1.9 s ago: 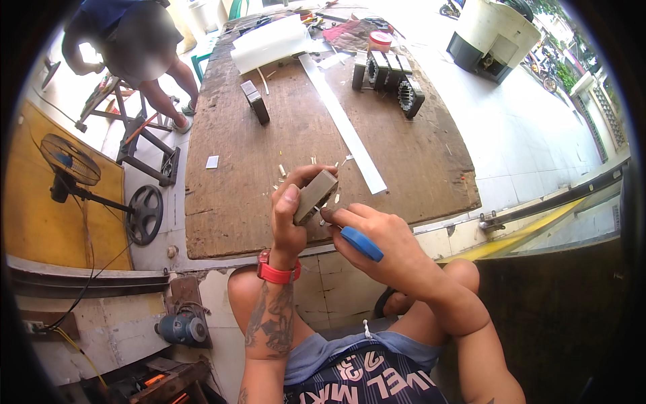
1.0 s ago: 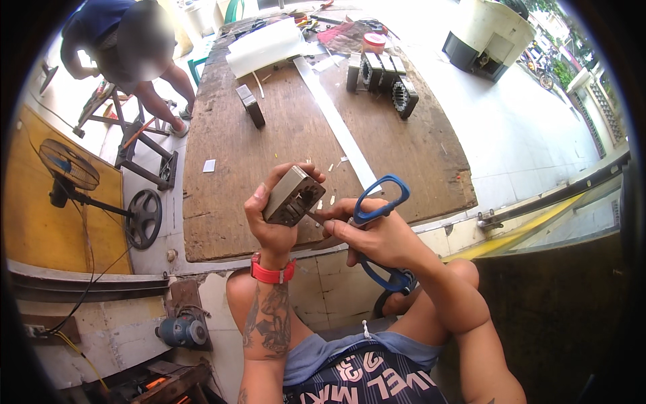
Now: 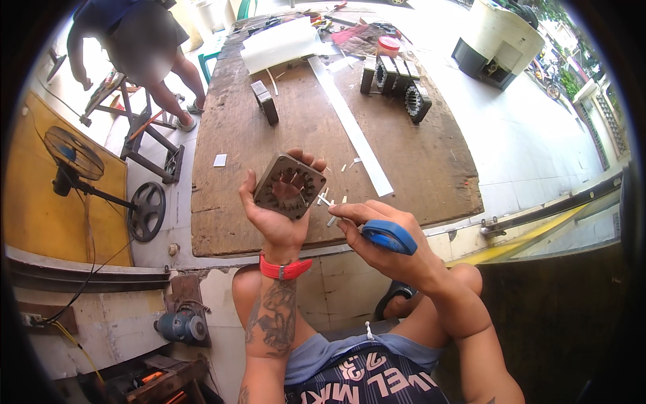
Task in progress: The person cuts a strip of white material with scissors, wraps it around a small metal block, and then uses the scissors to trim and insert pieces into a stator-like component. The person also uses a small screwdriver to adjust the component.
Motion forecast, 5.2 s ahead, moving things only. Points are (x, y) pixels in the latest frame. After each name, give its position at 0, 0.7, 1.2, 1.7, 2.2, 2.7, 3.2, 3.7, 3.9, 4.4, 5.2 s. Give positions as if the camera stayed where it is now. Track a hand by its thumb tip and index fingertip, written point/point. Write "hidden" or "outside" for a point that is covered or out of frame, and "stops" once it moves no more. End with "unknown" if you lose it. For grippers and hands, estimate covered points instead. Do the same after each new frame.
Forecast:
square metal stator core: (290, 187) (306, 192) (306, 186) (303, 183) (298, 181) (310, 185) (305, 177) (311, 182) (327, 192) (324, 194) (309, 185)
blue-handled scissors: (371, 228) (353, 234) (354, 244) (367, 234) (386, 201) (408, 170) stops
left hand: (246, 174)/(294, 152) (263, 168)/(324, 164) (261, 168)/(312, 157) (268, 173)/(296, 150) (261, 169)/(292, 148) (273, 164)/(316, 153) (260, 168)/(298, 150) (274, 176)/(303, 156) (292, 175)/(327, 167) (284, 176)/(328, 167) (299, 160)/(314, 156)
right hand: (344, 231)/(333, 207) (341, 218)/(323, 208) (336, 218)/(327, 194) (343, 221)/(337, 201) (397, 188)/(390, 161) (341, 201)/(332, 185) (348, 188)/(350, 172) (335, 34)/(331, 30) (324, 33)/(318, 32) (324, 39)/(322, 34) (398, 194)/(390, 167)

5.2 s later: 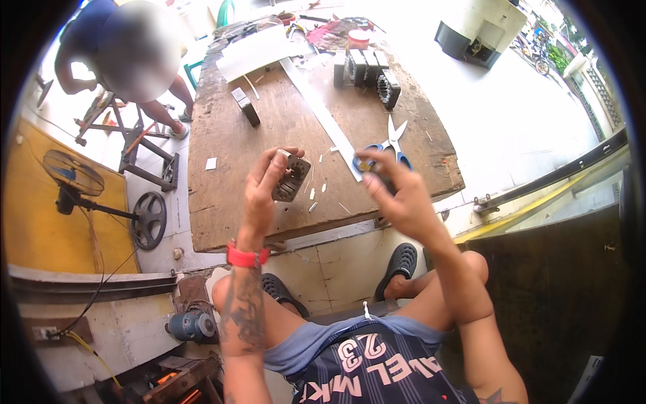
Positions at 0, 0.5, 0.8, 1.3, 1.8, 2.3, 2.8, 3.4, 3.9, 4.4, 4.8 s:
square metal stator core: (290, 177) (284, 187) (239, 177) (235, 170) (212, 172) (253, 178) (306, 189) (296, 185) (285, 186) stops
small yellow-and-black screwdriver: (367, 166) (333, 219) (326, 215) (381, 144) (384, 150) (389, 144) (341, 220) (327, 214) (325, 215) (320, 212) (320, 196)
left hand: (277, 156)/(292, 151) (266, 159)/(288, 160) (226, 157)/(238, 145) (254, 161)/(252, 146) (221, 159)/(216, 148) (242, 159)/(254, 150) (313, 178)/(315, 166) (295, 166)/(293, 159) (276, 169)/(274, 160) (264, 162)/(270, 164) (262, 158)/(266, 159)
right hand: (369, 176)/(359, 153) (346, 245)/(336, 220) (345, 236)/(327, 211) (365, 158)/(369, 148) (377, 154)/(378, 144) (379, 146)/(382, 127) (347, 234)/(339, 218) (335, 229)/(323, 209) (331, 231)/(320, 208) (328, 233)/(317, 206) (332, 210)/(314, 190)

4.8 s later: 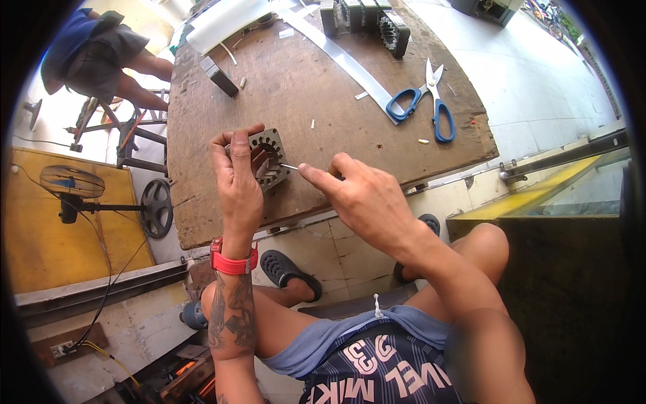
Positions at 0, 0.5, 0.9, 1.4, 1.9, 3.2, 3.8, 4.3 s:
square metal stator core: (264, 161) (274, 162) (278, 162) (281, 166) (281, 164) (277, 160) (268, 156) (250, 154)
small yellow-and-black screwdriver: (315, 173) (323, 179) (329, 178) (327, 183) (327, 182) (321, 178) (316, 173) (313, 167)
left hand: (234, 134)/(243, 134) (252, 144)/(256, 140) (262, 143)/(265, 139) (251, 146)/(267, 141) (254, 145)/(269, 140) (246, 135)/(266, 137) (230, 129)/(253, 131) (211, 127)/(233, 129)
right hand: (333, 190)/(306, 166) (334, 195)/(313, 173) (341, 201)/(329, 176) (332, 202)/(323, 180) (331, 199)/(323, 179) (329, 191)/(313, 172) (327, 191)/(318, 173) (320, 181)/(314, 164)

